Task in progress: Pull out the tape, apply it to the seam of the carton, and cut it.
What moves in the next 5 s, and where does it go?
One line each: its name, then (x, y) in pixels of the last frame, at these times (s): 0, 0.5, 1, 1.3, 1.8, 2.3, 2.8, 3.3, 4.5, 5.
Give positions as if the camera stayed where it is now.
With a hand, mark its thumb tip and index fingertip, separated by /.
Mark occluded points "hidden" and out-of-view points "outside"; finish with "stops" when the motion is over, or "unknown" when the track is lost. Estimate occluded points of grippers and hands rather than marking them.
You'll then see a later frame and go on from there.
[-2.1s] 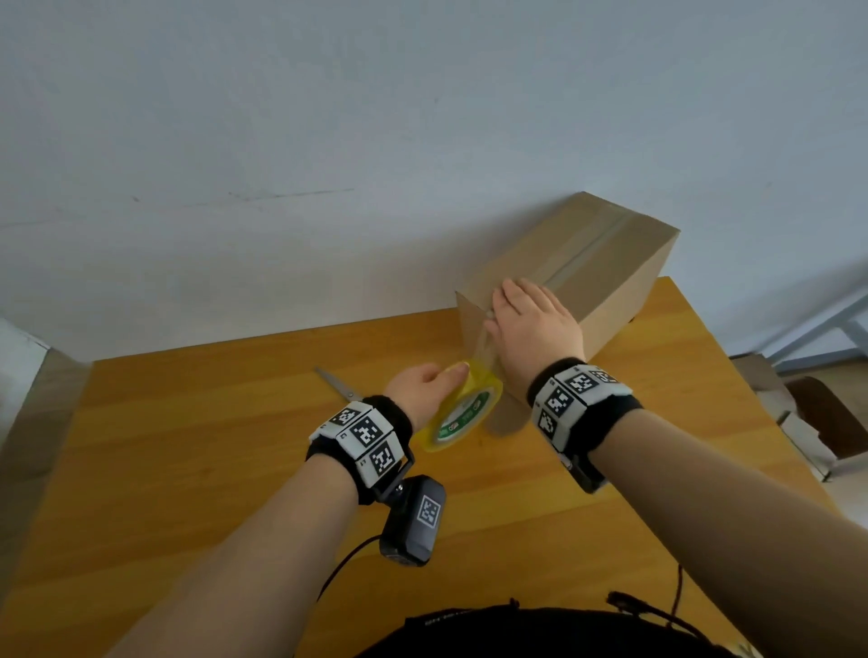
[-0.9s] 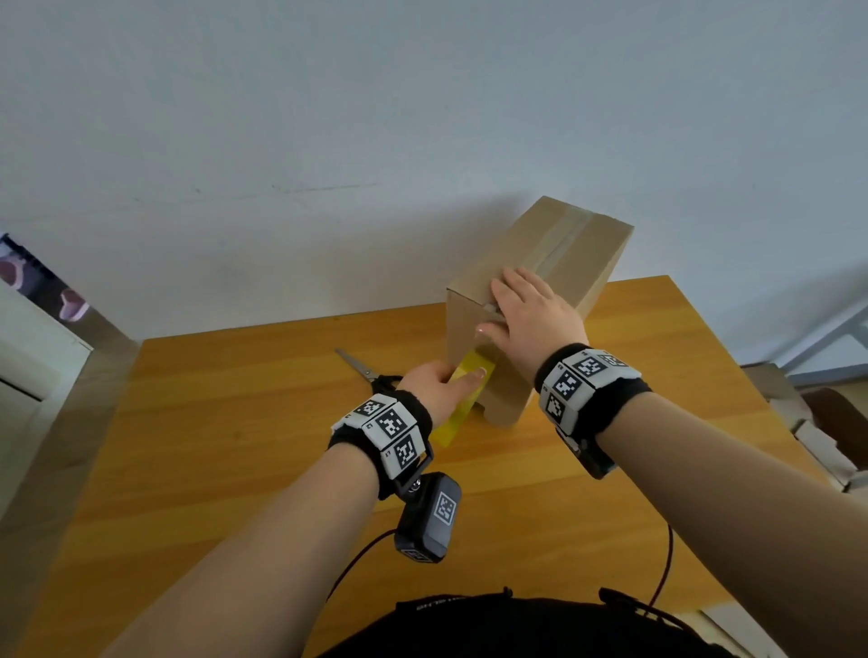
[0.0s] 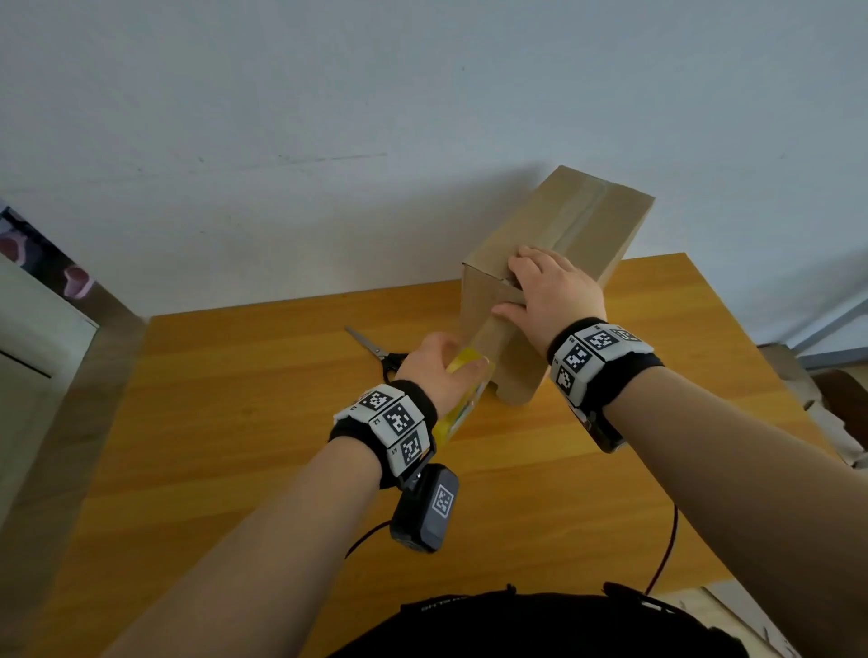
brown cardboard carton: (549, 266) (554, 276) (536, 263) (538, 264) (539, 264) (539, 264) (518, 258) stops
yellowish roll of clear tape: (460, 396) (468, 422) (468, 410) (470, 409) (463, 409) (446, 397) (410, 359) (374, 341) (381, 351) (384, 357)
black-handled scissors: (384, 357) (384, 357) (384, 357) (384, 357) (384, 357) (384, 357) (384, 357) (384, 357) (442, 389) (496, 382)
left hand: (485, 354)/(459, 340) (489, 374)/(483, 358) (489, 359)/(477, 349) (493, 360)/(481, 350) (483, 362)/(472, 352) (469, 349)/(461, 340) (439, 314)/(434, 304) (401, 295)/(395, 286) (402, 306)/(400, 297) (407, 314)/(406, 306)
right hand: (492, 302)/(509, 254) (497, 313)/(509, 273) (482, 286)/(499, 244) (491, 303)/(501, 248) (494, 292)/(498, 245) (503, 292)/(506, 263) (487, 390)/(484, 391) (449, 361)/(448, 370) (450, 408)/(447, 372) (470, 397)/(485, 390)

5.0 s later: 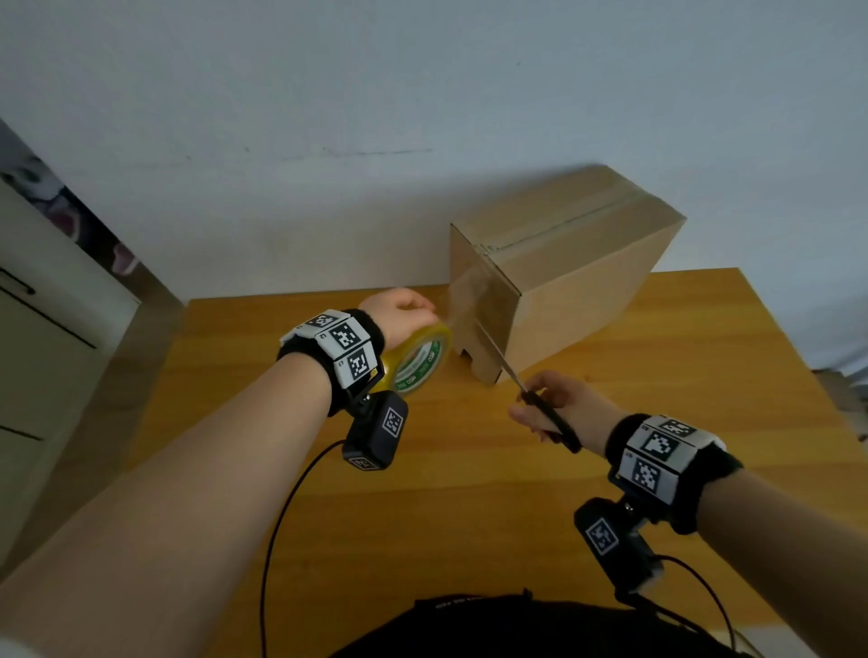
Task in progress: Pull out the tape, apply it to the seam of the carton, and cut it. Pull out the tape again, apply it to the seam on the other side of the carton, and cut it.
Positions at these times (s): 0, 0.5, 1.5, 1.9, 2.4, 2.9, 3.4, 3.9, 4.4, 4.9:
brown cardboard carton: (559, 266) (559, 266) (559, 266) (559, 266) (559, 266) (555, 266) (578, 289) (621, 290) (629, 290) (629, 290)
yellowish roll of clear tape: (415, 360) (415, 363) (391, 407) (397, 422) (398, 415) (395, 418) (432, 406) (508, 406) (509, 418) (494, 379)
black-handled scissors: (529, 395) (514, 342) (516, 419) (517, 438) (524, 443) stops
left hand: (441, 318)/(440, 309) (440, 317)/(436, 307) (413, 361)/(413, 356) (417, 374)/(418, 366) (420, 365)/(418, 361) (416, 368)/(414, 361) (459, 359)/(456, 355) (534, 360)/(529, 353) (530, 359)/(530, 359) (520, 325)/(522, 316)
right hand: (501, 408)/(517, 402) (479, 339)/(506, 353) (509, 441)/(539, 437) (535, 446)/(538, 444) (476, 271)/(497, 229) (481, 269)/(509, 231) (551, 315)/(551, 250) (606, 319)/(635, 250) (617, 285)/(612, 260) (557, 302)/(553, 280)

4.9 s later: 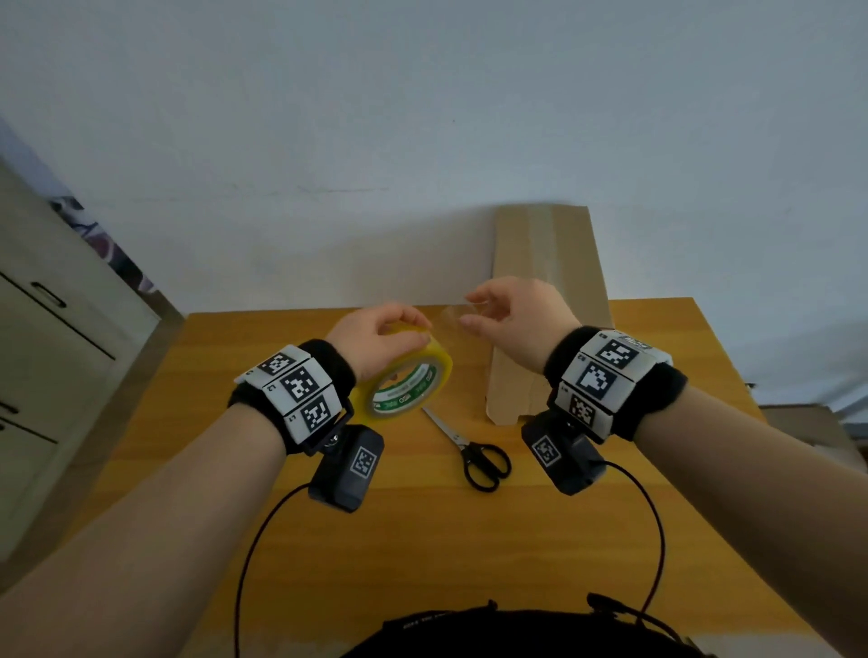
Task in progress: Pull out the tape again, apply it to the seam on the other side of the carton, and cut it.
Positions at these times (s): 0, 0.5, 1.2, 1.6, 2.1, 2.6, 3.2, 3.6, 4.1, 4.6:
yellowish roll of clear tape: (406, 379) (470, 366) (453, 327) (445, 333) (451, 332) (452, 339) (453, 337) (456, 342) (463, 353) (463, 361)
left hand: (429, 333)/(432, 326) (490, 320)/(486, 319) (503, 308)/(445, 322) (494, 298)/(442, 317) (498, 303)/(448, 317) (499, 307)/(452, 321) (499, 306)/(456, 324) (500, 307)/(456, 328) (501, 310)/(464, 328) (504, 319)/(458, 338)
right hand: (457, 314)/(464, 297) (547, 285)/(565, 304) (628, 305)/(626, 326) (622, 326)/(626, 342) (625, 330)/(627, 340) (621, 332)/(623, 342) (634, 325)/(615, 322) (637, 331)/(622, 318) (564, 342)/(579, 313) (583, 331)/(586, 311)

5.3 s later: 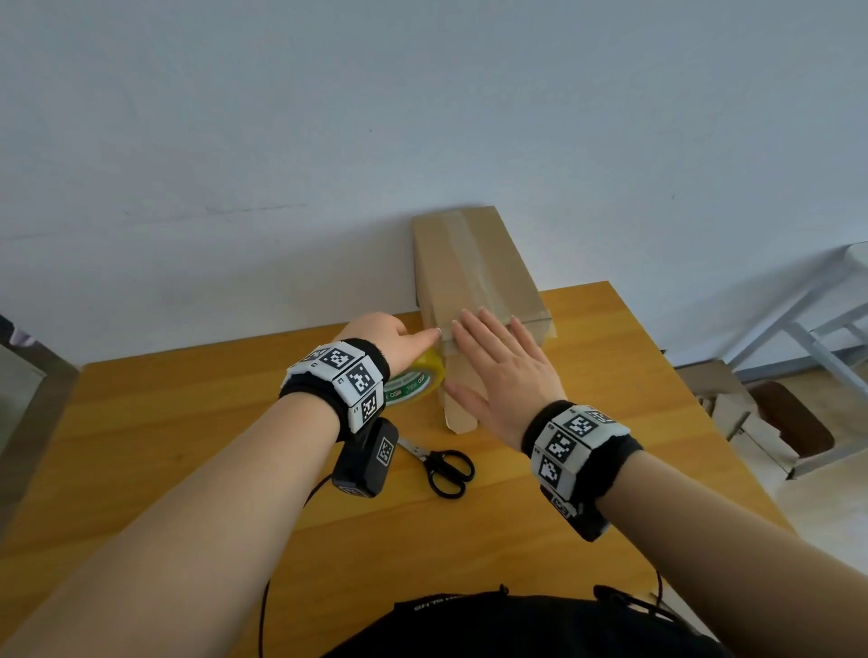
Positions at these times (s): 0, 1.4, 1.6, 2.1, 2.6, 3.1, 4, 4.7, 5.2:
yellowish roll of clear tape: (410, 376) (372, 392) (370, 397) (355, 389) (355, 399) (346, 394) (336, 407) (336, 406) (332, 421)
black-handled scissors: (431, 460) (431, 460) (431, 460) (431, 460) (430, 459) (427, 458) (422, 437) (425, 430) (438, 461)
left hand: (440, 327)/(404, 355) (403, 336)/(395, 340) (400, 333)/(406, 334) (394, 337)/(394, 350) (392, 345)/(392, 351) (384, 346)/(386, 351) (377, 350)/(381, 354) (376, 349)/(385, 351) (373, 363)/(386, 369)
right hand: (444, 376)/(453, 315) (448, 369)/(447, 327) (432, 372)/(442, 318) (439, 409)/(437, 398) (445, 470)/(448, 457) (438, 470)/(441, 449) (391, 459)/(408, 440) (387, 439)/(410, 437) (423, 481)/(449, 474)

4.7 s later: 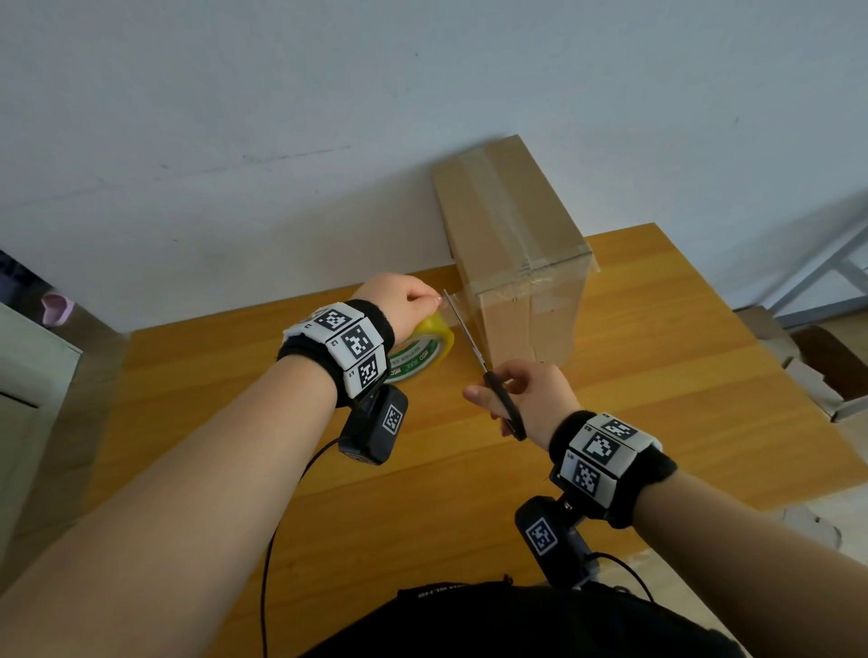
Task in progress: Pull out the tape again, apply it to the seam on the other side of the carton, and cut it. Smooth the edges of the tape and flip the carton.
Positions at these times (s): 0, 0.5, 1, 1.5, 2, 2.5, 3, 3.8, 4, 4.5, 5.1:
yellowish roll of clear tape: (414, 349) (413, 362) (422, 389) (429, 387) (433, 380) (435, 375) (421, 382) (466, 368) stops
black-handled scissors: (490, 376) (497, 409) (502, 417) stops
left hand: (439, 293)/(445, 297) (438, 308)/(449, 315) (440, 337)/(455, 342) (454, 336)/(459, 338) (459, 335)/(462, 338) (455, 338)/(463, 333) (435, 393)/(440, 353) (473, 272)/(474, 257) (521, 282)/(502, 242) (539, 290)/(499, 244) (498, 281)/(491, 261)
right hand: (460, 383)/(478, 383) (489, 427)/(514, 420) (515, 431)/(519, 427) (460, 343)/(472, 338) (462, 343)/(460, 332) (465, 342)/(463, 348) (478, 361)/(477, 354) (561, 272)/(551, 269) (588, 260)/(586, 235) (612, 271)/(614, 228) (630, 258)/(617, 249)

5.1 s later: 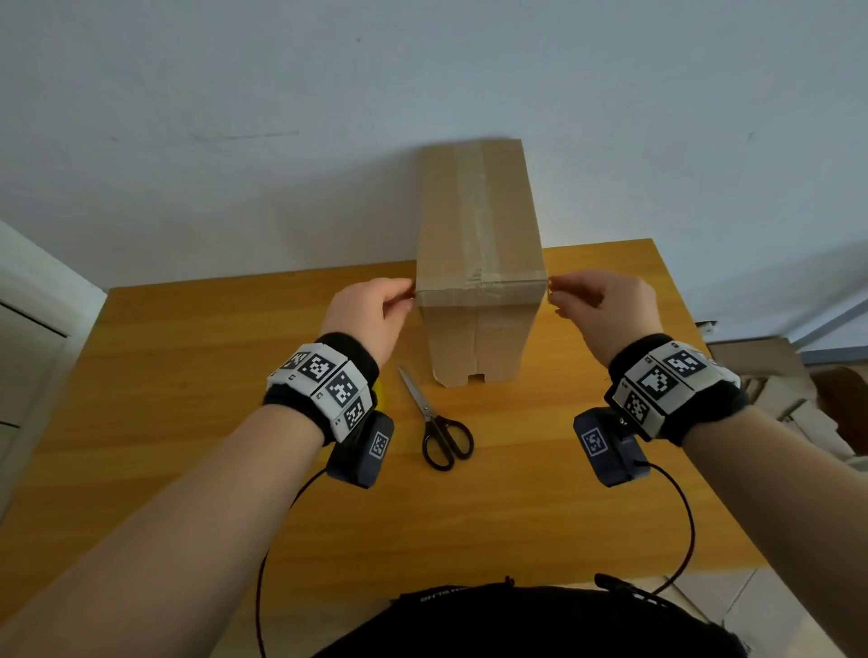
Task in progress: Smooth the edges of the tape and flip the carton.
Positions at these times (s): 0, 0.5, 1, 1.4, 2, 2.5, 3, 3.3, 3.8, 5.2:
left hand: (409, 297)/(413, 273) (415, 296)/(421, 274) (420, 293)/(429, 274) (423, 298)/(430, 274) (429, 288)/(428, 280) (419, 287)/(426, 303) (437, 289)/(437, 307) (441, 290)/(430, 313) (470, 280)/(475, 249) (440, 301)/(439, 249)
right hand: (557, 290)/(549, 277) (554, 289)/(543, 276) (546, 279)/(545, 278) (542, 278)/(544, 285) (536, 278)/(539, 291) (553, 291)/(549, 300) (533, 283)/(535, 303) (534, 279)/(541, 303) (496, 274)/(505, 251) (513, 296)/(515, 253)

